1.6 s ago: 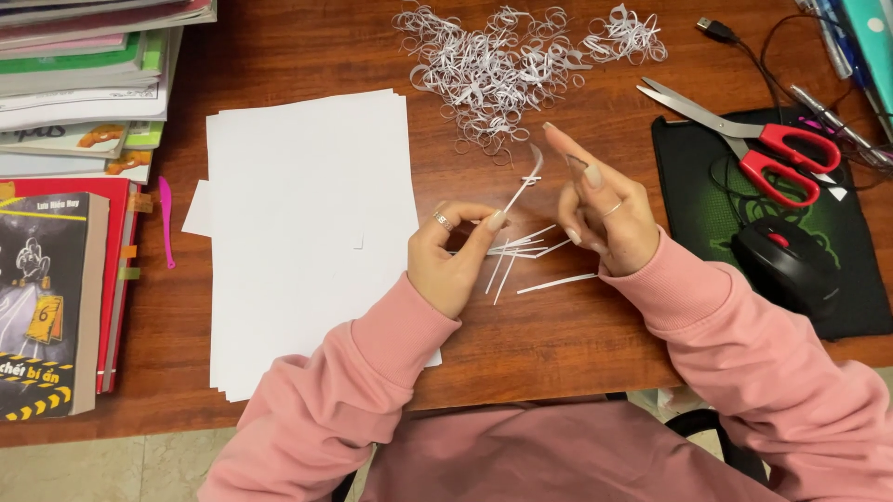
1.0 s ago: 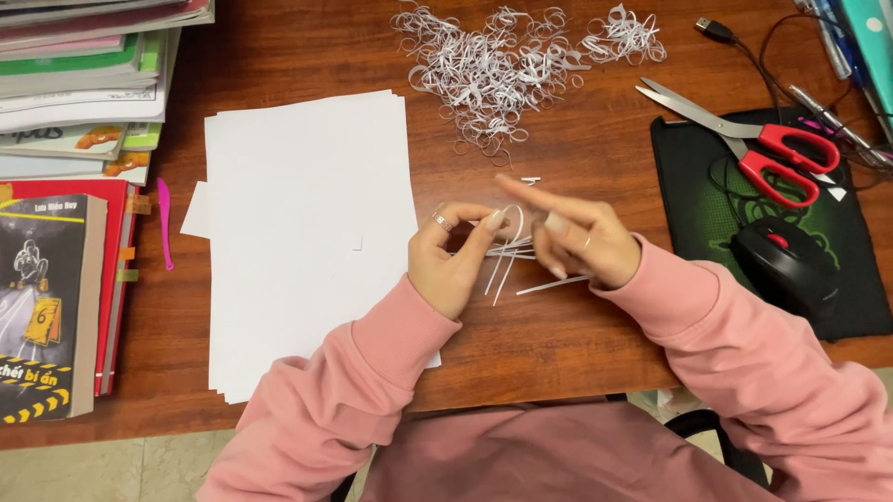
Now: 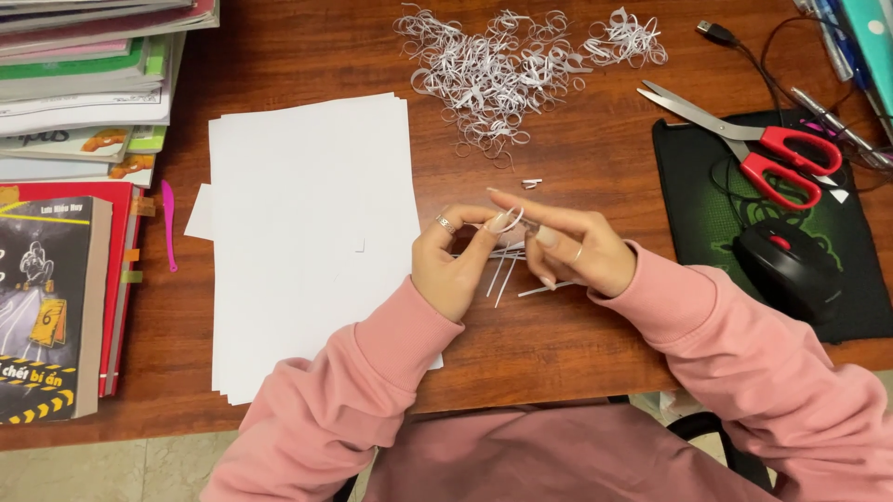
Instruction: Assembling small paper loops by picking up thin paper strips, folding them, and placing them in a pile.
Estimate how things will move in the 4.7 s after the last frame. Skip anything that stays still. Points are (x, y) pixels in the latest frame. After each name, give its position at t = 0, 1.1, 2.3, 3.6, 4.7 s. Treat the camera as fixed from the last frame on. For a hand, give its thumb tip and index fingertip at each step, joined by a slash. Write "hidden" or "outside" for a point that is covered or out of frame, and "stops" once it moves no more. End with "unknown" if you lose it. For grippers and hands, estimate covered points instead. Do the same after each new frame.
metal tweezers: (539, 230) (594, 158) (596, 151) (588, 164) (586, 183)
left hand: (497, 219)/(502, 218) (505, 223)/(507, 226) (507, 224)/(508, 223) (512, 258)/(494, 257) (509, 234)/(514, 228)
right hand: (537, 230)/(498, 197) (599, 157)/(568, 120) (600, 151)/(567, 119) (562, 175)/(565, 120) (557, 195)/(544, 159)

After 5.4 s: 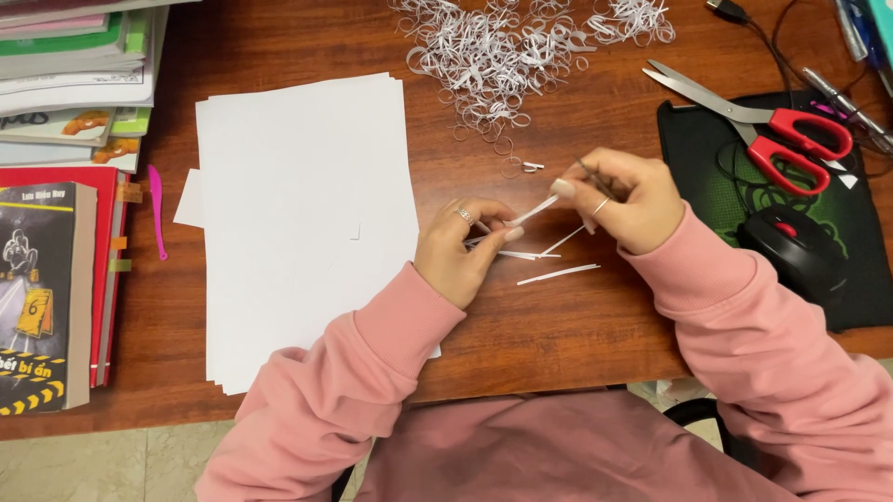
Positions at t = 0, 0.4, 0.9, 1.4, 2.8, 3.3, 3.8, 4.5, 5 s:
metal tweezers: (599, 180) (609, 177) (610, 172) (615, 170) (586, 168) (544, 215) (537, 213) (585, 166) (552, 208)
thin white paper strip: (530, 213) (540, 220) (544, 206) (515, 171) (515, 203) (514, 209) (507, 216) (513, 204) (511, 205)
thin white paper strip: (534, 212) (544, 217) (548, 206) (553, 200) (525, 244) stops
left hand: (519, 230)/(511, 219) (498, 207)/(517, 205) (518, 226)/(516, 230) (493, 207)/(496, 211) (508, 211)/(511, 214) stops
right hand: (555, 187)/(557, 189) (564, 186)/(567, 192) (568, 177)/(570, 184) (568, 171)/(574, 175) (592, 159)/(543, 138) (542, 213)/(505, 186) (540, 206)/(504, 195) (589, 162)/(545, 131) (546, 197)/(501, 163)

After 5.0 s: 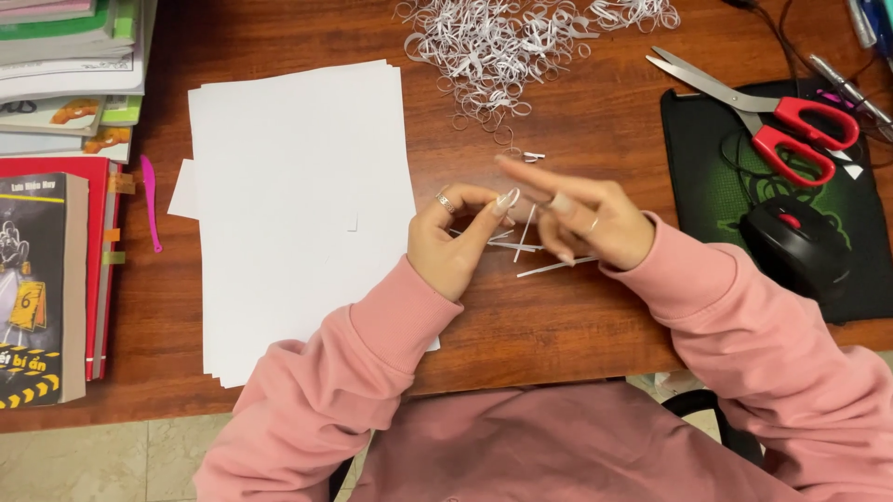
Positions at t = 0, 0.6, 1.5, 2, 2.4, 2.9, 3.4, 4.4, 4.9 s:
metal tweezers: (553, 199) (569, 199) hidden hidden hidden (601, 259) (559, 199) (622, 123) (605, 131)
thin white paper strip: (511, 197) (526, 221) hidden hidden hidden hidden hidden hidden hidden
thin white paper strip: (555, 266) (555, 266) (555, 299) (539, 295) (540, 351) (522, 418) (546, 171) (528, 181) (528, 169)
thin white paper strip: (560, 265) (560, 265) (558, 297) (545, 284) (563, 248) stops
left hand: (505, 203)/(507, 207) (521, 223)/(524, 226) (550, 377)/(536, 304) (542, 380)/(525, 306) (520, 402)/(521, 355) (493, 421)/(501, 405) (522, 186)/(519, 181) (510, 184)/(504, 185) (509, 180)/(506, 178)
right hand: (546, 188)/(500, 153) (526, 224)/(525, 200) (564, 226)/(555, 176) (574, 335)/(557, 279) (589, 306)/(583, 233) (581, 283)/(584, 197) (575, 208)/(521, 167) (626, 126)/(600, 78) (612, 137)/(584, 89)

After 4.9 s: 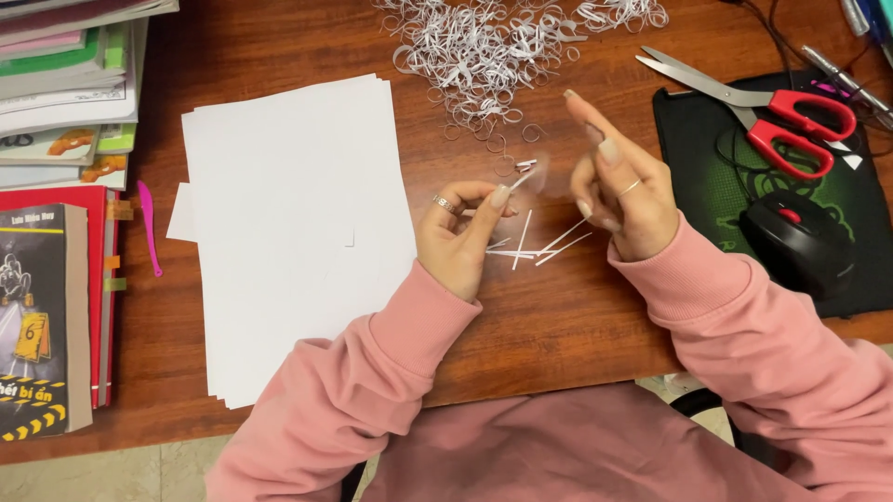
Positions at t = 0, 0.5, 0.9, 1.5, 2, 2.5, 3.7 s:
metal tweezers: (597, 139) (591, 142) (553, 175) (588, 144) (587, 168) hidden hidden
thin white paper strip: (522, 180) (527, 163) (525, 173) (542, 162) (531, 185) (552, 147) hidden
left hand: (503, 192)/(501, 189) (505, 194)/(500, 192) (506, 196)/(501, 192) (509, 197)/(506, 193) (527, 211)/(525, 198) (499, 226)/(519, 211) (485, 324)/(459, 265)
right hand: (604, 145)/(574, 98) (596, 147)/(568, 102) (557, 178)/(523, 144) (595, 146)/(564, 104) (533, 186)/(543, 176) (573, 219)/(560, 170) (530, 319)/(507, 274)

